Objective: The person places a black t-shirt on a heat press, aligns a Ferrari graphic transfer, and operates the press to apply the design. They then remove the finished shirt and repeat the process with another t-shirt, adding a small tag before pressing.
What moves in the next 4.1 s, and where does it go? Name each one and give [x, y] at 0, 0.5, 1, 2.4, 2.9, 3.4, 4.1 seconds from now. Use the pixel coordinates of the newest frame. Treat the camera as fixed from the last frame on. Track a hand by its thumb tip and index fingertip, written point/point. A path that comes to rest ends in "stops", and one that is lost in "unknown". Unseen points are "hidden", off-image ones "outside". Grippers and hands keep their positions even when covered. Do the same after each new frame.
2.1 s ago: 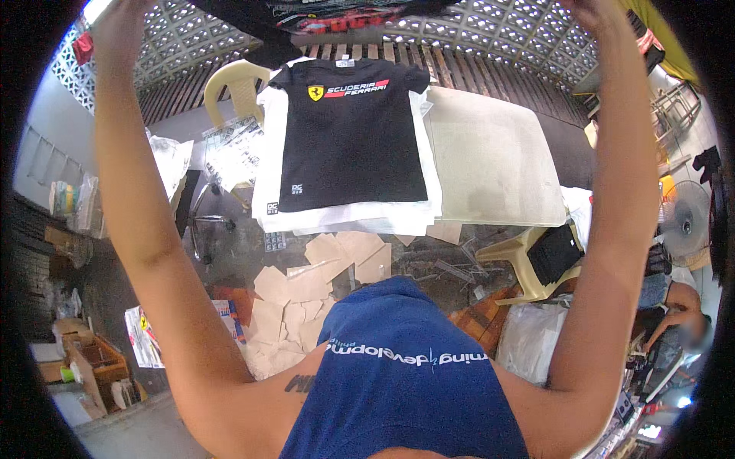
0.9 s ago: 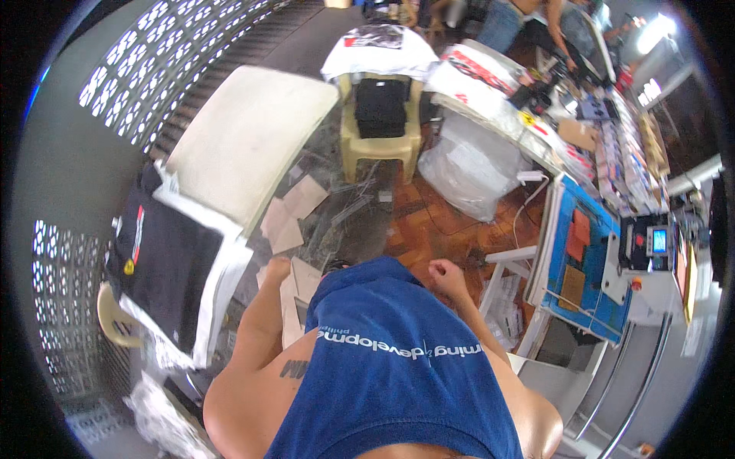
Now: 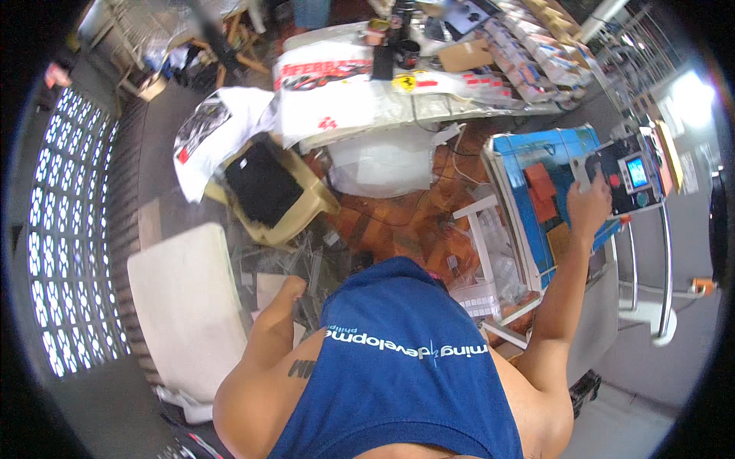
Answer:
blue and white sliding heat press head: [574, 193] [585, 189] [586, 182] [608, 259] [609, 331] [614, 335] [614, 335]
black Scuderia Ferrari t-shirt: hidden hidden hidden [588, 164] [588, 164] [611, 189] [548, 206]
left hand: [305, 292]/[299, 292] [377, 250]/[378, 234] [400, 238]/[399, 227] [450, 140]/[447, 143] [535, 167]/[534, 160] [609, 130]/[608, 128] [544, 171]/[552, 168]
right hand: [584, 177]/[599, 169] [580, 169]/[585, 175] [568, 170]/[578, 172] [597, 264]/[594, 285] [609, 348]/[601, 362] [598, 253]/[605, 248] [562, 181]/[565, 182]

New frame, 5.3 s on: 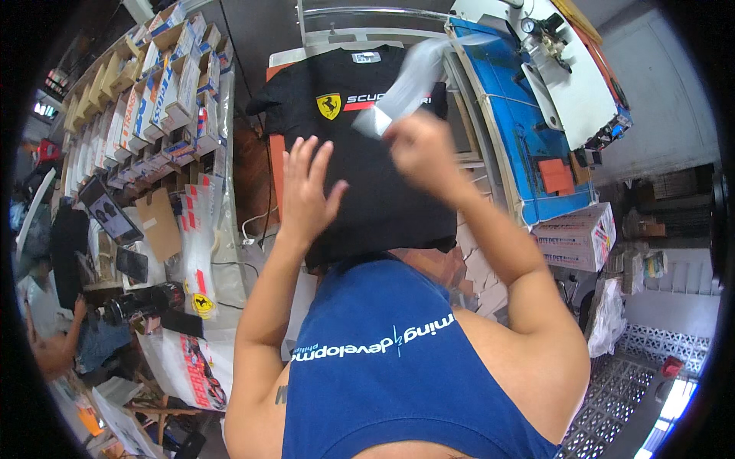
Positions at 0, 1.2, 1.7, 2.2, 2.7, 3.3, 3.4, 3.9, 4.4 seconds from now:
black Scuderia Ferrari t-shirt: [373, 158] [373, 158] [405, 192] [484, 296] [441, 273] [434, 228] [436, 231] [394, 243] [372, 241]
clear logo backing film strip: [404, 86] [280, 191] hidden hidden hidden hidden hidden hidden hidden
left hand: [330, 184]/[326, 151] [269, 205]/[288, 211] [404, 167]/[413, 156] [480, 308]/[501, 294] [399, 325]/[387, 301] [390, 286]/[380, 274] [389, 293]/[383, 286] [290, 270]/[281, 256] [258, 275]/[257, 262]
right hand: [406, 138]/[398, 132] [400, 225]/[399, 219] [494, 189]/[474, 182] [565, 403]/[568, 379] [541, 277]/[549, 274] [517, 218]/[524, 226] [520, 219]/[526, 227] [513, 237]/[514, 230] [501, 224]/[503, 217]

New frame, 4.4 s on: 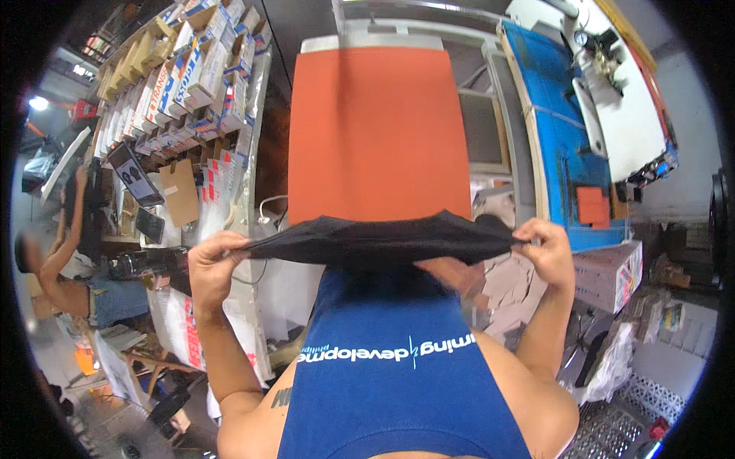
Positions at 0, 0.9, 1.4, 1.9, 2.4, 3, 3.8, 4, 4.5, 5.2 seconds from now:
black Scuderia Ferrari t-shirt: [381, 241] [370, 151] [378, 150] [381, 148] [382, 152] [381, 149] [377, 160] [377, 161] [380, 162] [381, 153]
left hand: [252, 258]/[252, 246] [159, 116]/[151, 125] [275, 49]/[274, 56] [356, 56]/[357, 47] [342, 145]/[337, 118] [272, 214]/[278, 215] [287, 210]/[291, 206] [285, 209]/[289, 204] [277, 208]/[284, 205] [289, 219]/[296, 217]
right hand: [514, 250]/[519, 243] [600, 109]/[605, 114] [475, 49]/[473, 55] [387, 58]/[396, 49] [423, 135]/[438, 110] [480, 203]/[478, 207] [428, 180]/[427, 164] [434, 171]/[429, 160] [481, 207]/[475, 208] [485, 216]/[479, 218]

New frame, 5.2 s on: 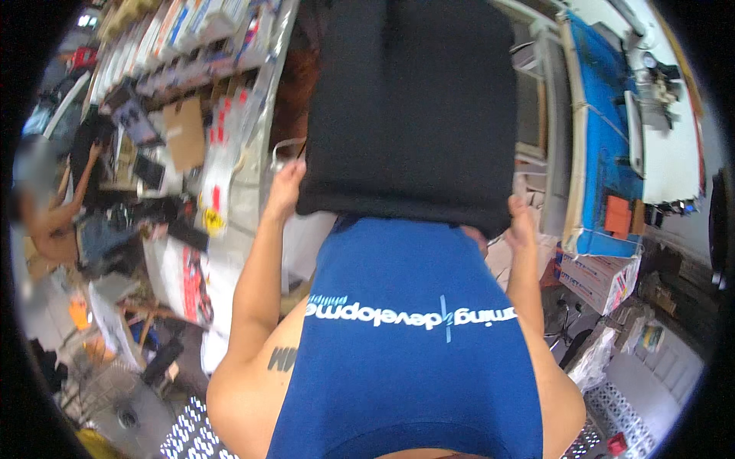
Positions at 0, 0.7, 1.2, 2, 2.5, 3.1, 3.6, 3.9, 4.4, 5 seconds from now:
black Scuderia Ferrari t-shirt: [411, 109] [415, 97] [412, 95] [412, 92] [413, 95] [409, 103] [411, 101] [413, 95] [417, 83] [416, 91]
left hand: [305, 167]/[313, 166] [419, 18]/[423, 5] [324, 1]/[322, 4] [317, 13]/[317, 22] [316, 14]/[316, 23] [318, 18]/[321, 24] [326, 18]/[334, 26] [317, 15]/[317, 22] [418, 19]/[423, 5] outside/[327, 1]
right hand: [511, 195]/[504, 195] [424, 24]/[432, 8] [516, 41]/[514, 49] [524, 48]/[519, 57] [514, 48]/[513, 60] [466, 60]/[463, 47] [517, 56]/[507, 62] [513, 56]/[511, 66] [434, 22]/[440, 10] [503, 30]/[507, 34]

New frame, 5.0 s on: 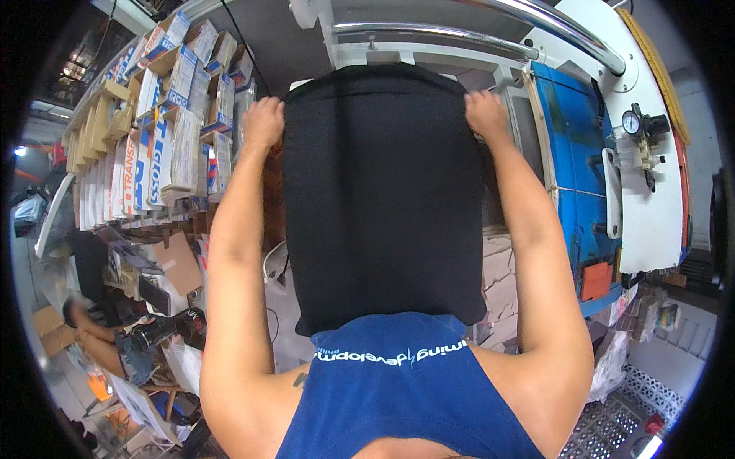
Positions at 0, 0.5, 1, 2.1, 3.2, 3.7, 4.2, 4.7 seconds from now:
black Scuderia Ferrari t-shirt: [385, 195] [388, 220] [381, 224] [382, 201] [382, 201] [387, 196] [386, 207] [386, 207]
Ferrari race car transfer sheet: [186, 367] [186, 367] [186, 367] [226, 397] [381, 276] [391, 231] [388, 234] [387, 240]
left hand: [282, 106]/[280, 105] [288, 283]/[295, 278] [294, 284]/[300, 279] [230, 397]/[232, 394] [315, 173]/[316, 154] [307, 98]/[309, 90] [318, 263]/[318, 254] [333, 279]/[330, 265]
right hand: [465, 98]/[470, 99] [486, 273]/[477, 271] [500, 265]/[493, 261] [361, 314]/[366, 307] [436, 268]/[450, 243] [427, 273]/[442, 247] [435, 269]/[448, 245] [437, 262]/[450, 239]

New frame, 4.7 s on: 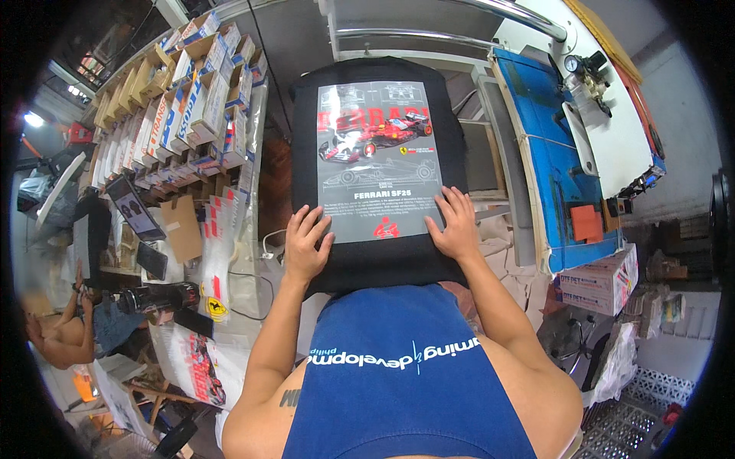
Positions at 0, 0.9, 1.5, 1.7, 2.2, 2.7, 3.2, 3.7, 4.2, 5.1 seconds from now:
left hand: [331, 236]/[328, 219] [324, 234]/[329, 218] [326, 235]/[329, 218] [325, 235]/[329, 217] [324, 234]/[328, 216] [324, 235]/[328, 217] [303, 167]/[304, 159] [285, 115]/[294, 118] [276, 112]/[273, 112] [310, 194]/[312, 182]
right hand: [429, 220]/[439, 197] [436, 225]/[440, 209] [435, 225]/[441, 209] [435, 224]/[441, 209] [434, 224]/[440, 209] [436, 224]/[441, 209] [457, 153]/[460, 153] [449, 105]/[441, 112] [461, 98]/[459, 102] [447, 181]/[448, 168]

